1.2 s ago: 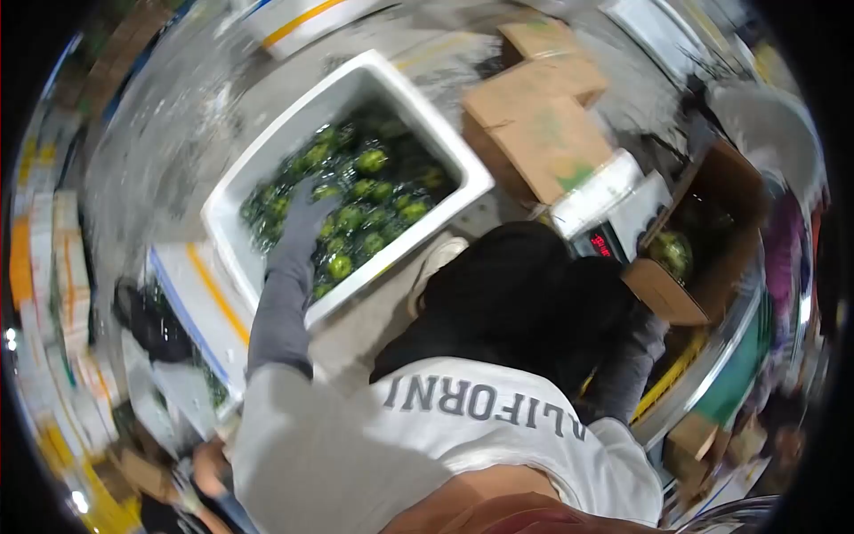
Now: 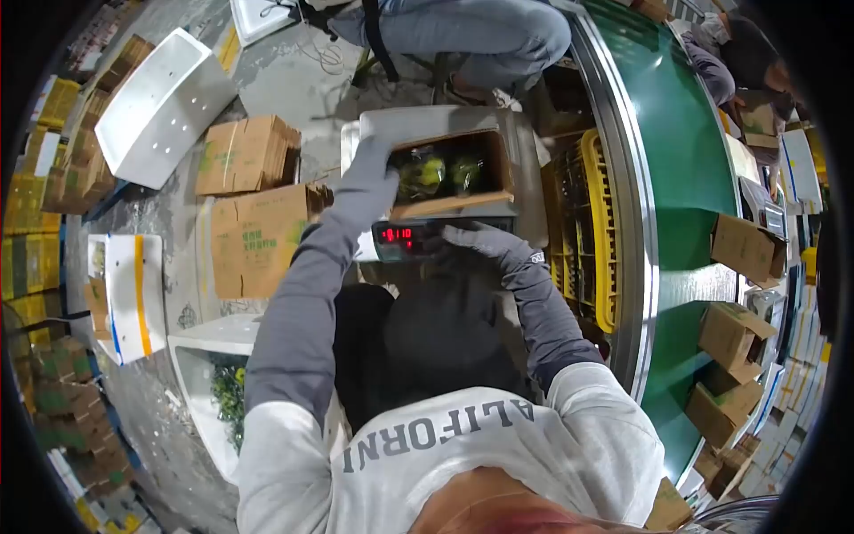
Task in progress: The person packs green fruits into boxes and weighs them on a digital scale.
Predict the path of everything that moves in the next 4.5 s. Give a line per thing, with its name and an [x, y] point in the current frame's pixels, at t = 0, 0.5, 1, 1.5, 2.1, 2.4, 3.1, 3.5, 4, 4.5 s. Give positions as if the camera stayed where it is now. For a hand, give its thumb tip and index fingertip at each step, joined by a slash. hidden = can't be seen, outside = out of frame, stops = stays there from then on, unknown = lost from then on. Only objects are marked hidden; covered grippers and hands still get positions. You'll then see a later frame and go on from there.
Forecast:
open cardboard box of green fruit: [447, 171] [439, 179] [449, 178] [415, 141] [431, 141] [425, 143] [433, 146] [450, 167] [722, 231] [730, 230]
left hand: [395, 163]/[391, 119] [370, 180]/[342, 136] [414, 189]/[417, 162] [418, 150]/[406, 142] [423, 151]/[405, 145] [420, 150]/[409, 137] [400, 167]/[388, 142] [395, 172]/[433, 169] [708, 211]/[688, 190] [575, 223]/[567, 191]
right hand: [451, 226]/[432, 225] [542, 223]/[521, 213] [491, 199]/[484, 185] [437, 148]/[435, 141] [443, 155]/[438, 151] [418, 157]/[420, 151] [462, 148]/[468, 142] [538, 174]/[511, 172] [604, 312]/[581, 298] [582, 343]/[563, 331]

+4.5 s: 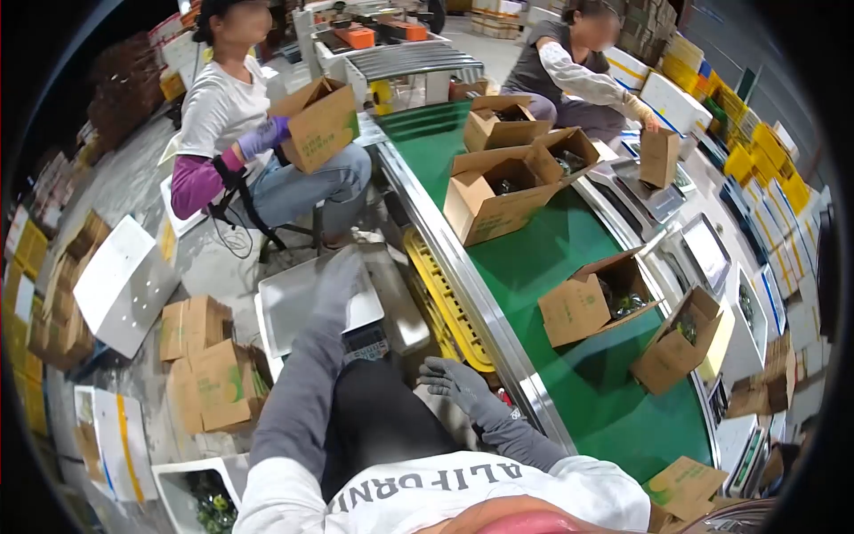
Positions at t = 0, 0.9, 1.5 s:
left hand: [352, 266]/[354, 254] [254, 436]/[255, 423] [208, 478]/[210, 465]
right hand: [442, 361]/[427, 362] [467, 404]/[447, 404] [516, 345]/[481, 344]

